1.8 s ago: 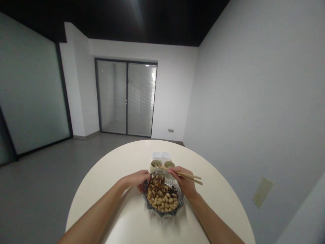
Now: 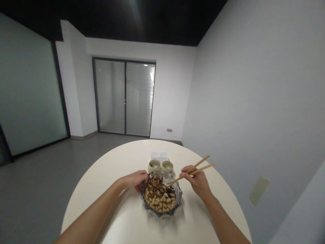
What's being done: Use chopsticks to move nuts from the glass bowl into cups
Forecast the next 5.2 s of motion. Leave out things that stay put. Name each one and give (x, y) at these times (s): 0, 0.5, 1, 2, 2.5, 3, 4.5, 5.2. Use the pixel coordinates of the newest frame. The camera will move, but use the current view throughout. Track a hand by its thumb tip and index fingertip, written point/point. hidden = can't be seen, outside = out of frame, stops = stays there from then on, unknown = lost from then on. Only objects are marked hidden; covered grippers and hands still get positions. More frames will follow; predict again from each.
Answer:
pair of wooden chopsticks: (189, 172) (191, 172) (190, 172) (190, 174) (187, 163) (172, 156) (184, 168) (185, 167)
right hand: (181, 172)/(182, 172) (183, 172)/(184, 174) (182, 172)/(183, 175) (180, 175)/(182, 177) (177, 162)/(178, 164) (166, 154)/(166, 156) (177, 167)/(178, 169) (178, 165)/(179, 168)

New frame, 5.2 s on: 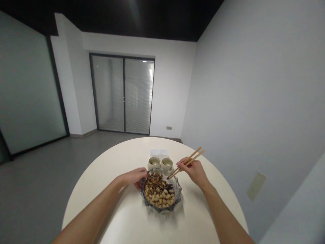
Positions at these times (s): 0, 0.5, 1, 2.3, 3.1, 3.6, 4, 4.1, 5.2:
pair of wooden chopsticks: (185, 164) (179, 152) (172, 150) (185, 165) (186, 165) (181, 154) (173, 153) (177, 152) (184, 166)
right hand: (177, 163)/(178, 165) (172, 151)/(172, 152) (166, 148)/(166, 149) (179, 164)/(178, 165) (178, 165)/(178, 166) (171, 155)/(172, 155) (166, 152)/(166, 153) (168, 152)/(168, 153) (177, 164)/(178, 167)

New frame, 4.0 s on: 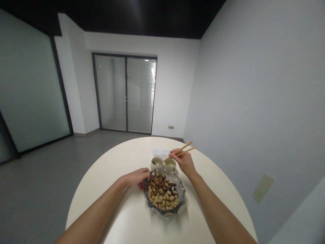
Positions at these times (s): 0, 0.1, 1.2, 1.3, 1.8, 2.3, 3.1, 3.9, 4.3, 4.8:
pair of wooden chopsticks: (178, 154) (181, 154) (189, 168) (190, 166) (188, 168) (191, 162) (177, 153) (190, 168) (188, 170) (191, 168)
right hand: (170, 154)/(170, 154) (172, 153)/(172, 154) (182, 166)/(183, 169) (183, 166)/(184, 168) (181, 167)/(182, 169) (183, 161)/(183, 162) (170, 151)/(169, 153) (183, 166)/(184, 168) (181, 170)/(183, 171) (185, 164)/(186, 166)

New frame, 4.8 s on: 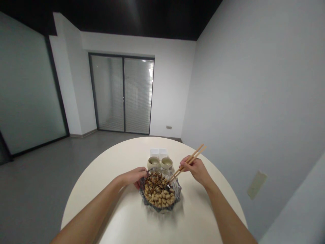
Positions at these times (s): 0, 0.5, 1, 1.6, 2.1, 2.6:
pair of wooden chopsticks: (186, 165) (184, 164) (185, 165) (183, 165) (185, 162) (177, 149)
right hand: (180, 162)/(181, 164) (177, 164)/(178, 165) (179, 162)/(179, 163) (176, 163)/(177, 165) (178, 160)/(179, 162) (170, 148)/(170, 150)

